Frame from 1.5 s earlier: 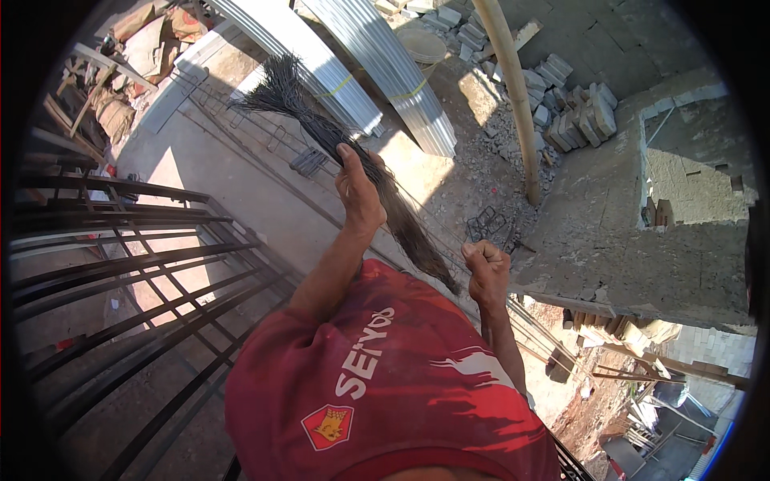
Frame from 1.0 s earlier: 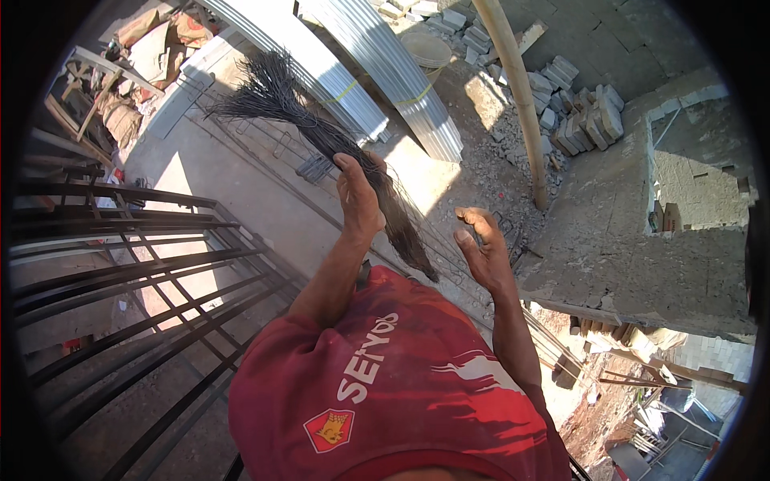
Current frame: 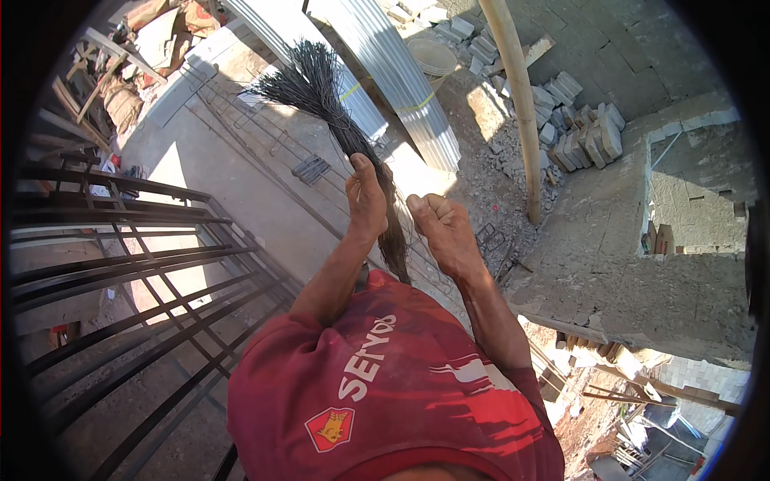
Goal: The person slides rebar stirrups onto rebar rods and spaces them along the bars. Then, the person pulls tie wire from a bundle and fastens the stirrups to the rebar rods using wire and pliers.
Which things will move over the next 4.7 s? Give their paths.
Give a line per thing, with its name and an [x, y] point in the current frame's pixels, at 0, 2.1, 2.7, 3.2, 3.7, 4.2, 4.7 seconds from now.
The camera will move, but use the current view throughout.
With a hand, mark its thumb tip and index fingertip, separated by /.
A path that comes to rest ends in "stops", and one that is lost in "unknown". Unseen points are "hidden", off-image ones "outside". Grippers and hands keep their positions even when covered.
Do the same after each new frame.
bundle of dark tie wire: [359, 149] [403, 157] [390, 158] [410, 169] [445, 196] [422, 121] [378, 148]
thin strand of tie wire: [398, 192] hidden [441, 199] [464, 199] [488, 97] [507, 220] [548, 253]
left hand: [355, 154]/[384, 180] [411, 158]/[409, 183] [384, 125]/[394, 156] [392, 135]/[413, 166] [433, 176]/[464, 197] [428, 130]/[433, 155] [319, 87]/[359, 96]

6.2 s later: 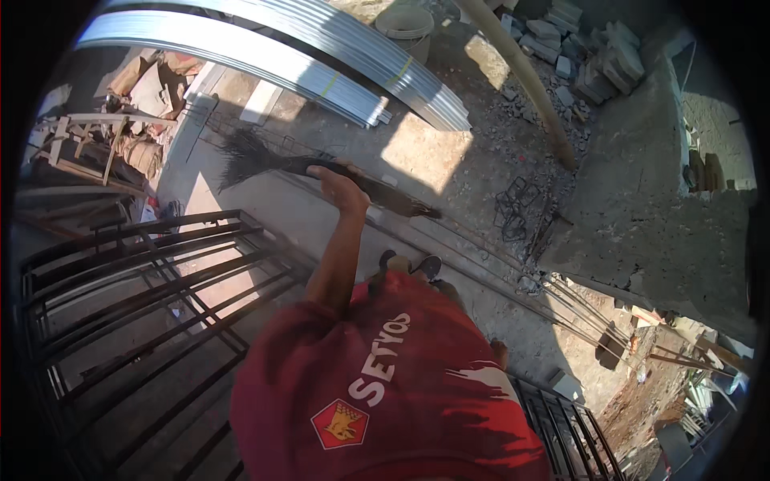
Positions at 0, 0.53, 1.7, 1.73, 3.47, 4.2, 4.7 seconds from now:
bundle of dark tie wire: [331, 172] [261, 292] [242, 261] [241, 254] [506, 125] stops
thin strand of tie wire: hidden hidden hidden hidden [508, 227] [390, 131] hidden
metal pliers: hidden hidden hidden hidden [546, 229] [546, 229] [560, 235]
left hand: [294, 175]/[328, 163] [234, 310]/[251, 285] [214, 251]/[235, 246] [211, 247]/[234, 240] [491, 217]/[496, 216] [319, 83]/[336, 89] [367, 66]/[375, 78]
right hand: [486, 344]/[490, 344] [532, 271]/[535, 271] [536, 295]/[540, 299] [533, 300]/[537, 305] [517, 242]/[515, 252] [428, 166]/[433, 175] [546, 225]/[550, 223]

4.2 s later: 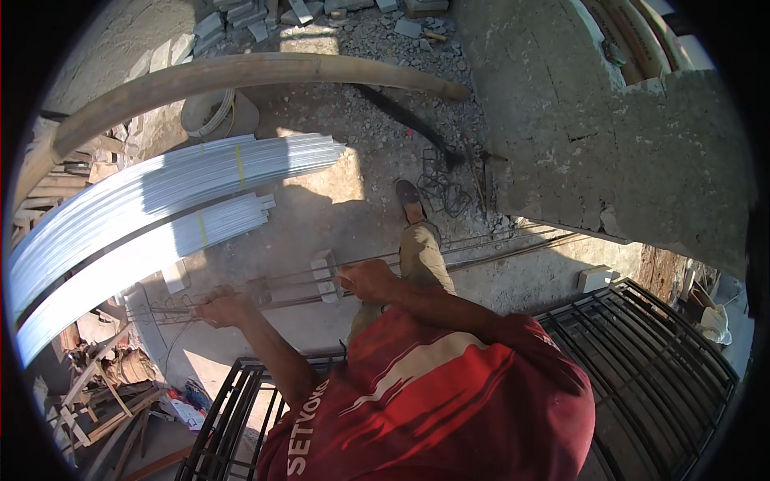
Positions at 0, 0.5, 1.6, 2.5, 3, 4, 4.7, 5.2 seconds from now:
thin strand of tie wire: [283, 289] hidden hidden hidden [173, 463] [124, 393] [134, 361] [165, 354]
metal pliers: [484, 183] [503, 179] [467, 174] [300, 259] [261, 294] [186, 322] [181, 367] [210, 346]
left hand: [196, 307]/[211, 302] [210, 238]/[225, 238] outside [279, 468]/[286, 457] [179, 459]/[181, 450] [127, 401]/[131, 403] [132, 365]/[132, 362] [163, 359]/[165, 354]
right hand: [339, 282]/[349, 278] [484, 182]/[486, 176] [470, 173]/[478, 174] [294, 263]/[309, 247] [255, 297]/[268, 288] [181, 326]/[187, 320] [182, 370]/[189, 378] [212, 350]/[219, 355]

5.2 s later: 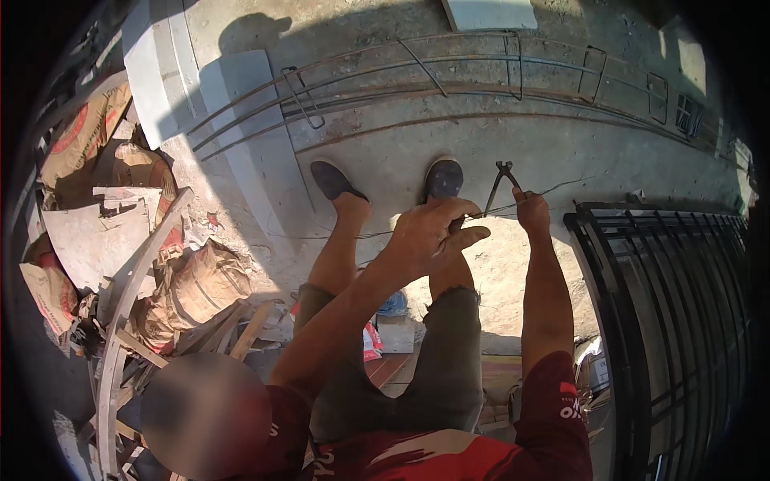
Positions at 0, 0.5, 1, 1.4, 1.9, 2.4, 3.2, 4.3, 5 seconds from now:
thin strand of tie wire: [475, 215] [496, 230] [459, 270] [277, 400] outside hidden outside outside outside
metal pliers: [503, 182] [518, 170] stops
left hand: [473, 234]/[467, 216] [495, 237]/[494, 230] [446, 281]/[443, 276] [231, 351]/[232, 337] [225, 341]/[227, 339] [261, 470]/[367, 480] outside unknown
right hand: [514, 190]/[518, 201] [515, 233]/[498, 226] [478, 268]/[472, 266] outside unknown

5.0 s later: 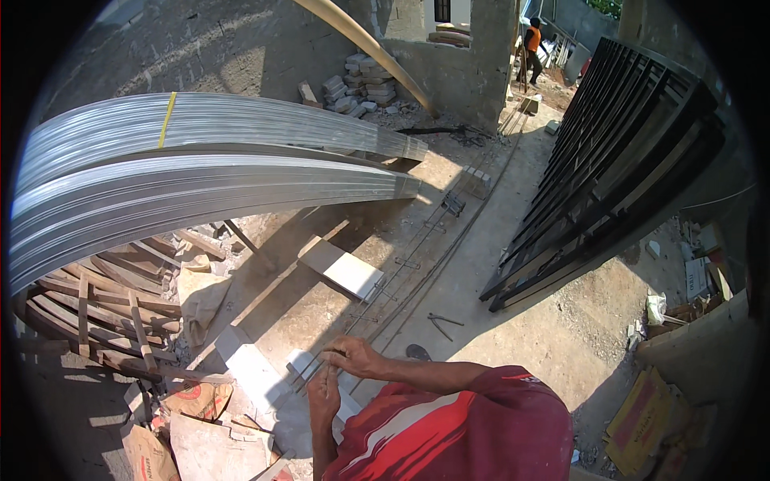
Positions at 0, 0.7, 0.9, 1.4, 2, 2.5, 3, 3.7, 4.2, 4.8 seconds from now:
thin strand of tie wire: [325, 362] [322, 367] [321, 363] [268, 403] [285, 413] [309, 407] [367, 354] [370, 369] [357, 348] [368, 365]
left hand: [331, 367]/[338, 373] [325, 374]/[327, 370] [324, 367]/[328, 365] [184, 390]/[187, 376] [203, 431]/[203, 426] [220, 426]/[220, 421] [346, 359]/[327, 352] [349, 373]/[343, 378] [328, 376]/[321, 383] [319, 375]/[308, 382]
right hand: [326, 357]/[325, 352] [320, 357]/[327, 361] [319, 354]/[326, 355] [342, 398]/[340, 387] [343, 399]/[356, 392] [378, 384]/[379, 381] [390, 350]/[389, 350] [399, 358]/[402, 361] [392, 330]/[394, 336] [428, 349]/[436, 354]

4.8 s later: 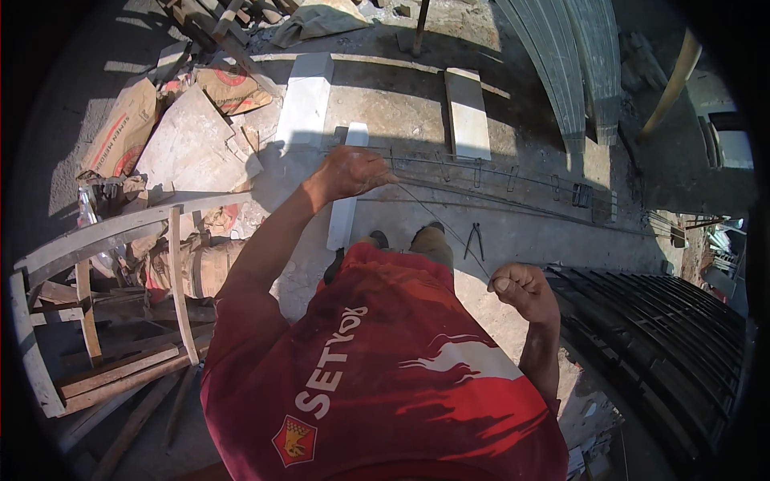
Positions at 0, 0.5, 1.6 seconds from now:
thin strand of tie wire: [445, 226] [460, 243] hidden
left hand: [392, 179]/[374, 173] [407, 208]/[389, 201] [370, 325]/[367, 325]
right hand: [501, 280]/[496, 288] [536, 288]/[530, 285] [446, 328]/[448, 333]

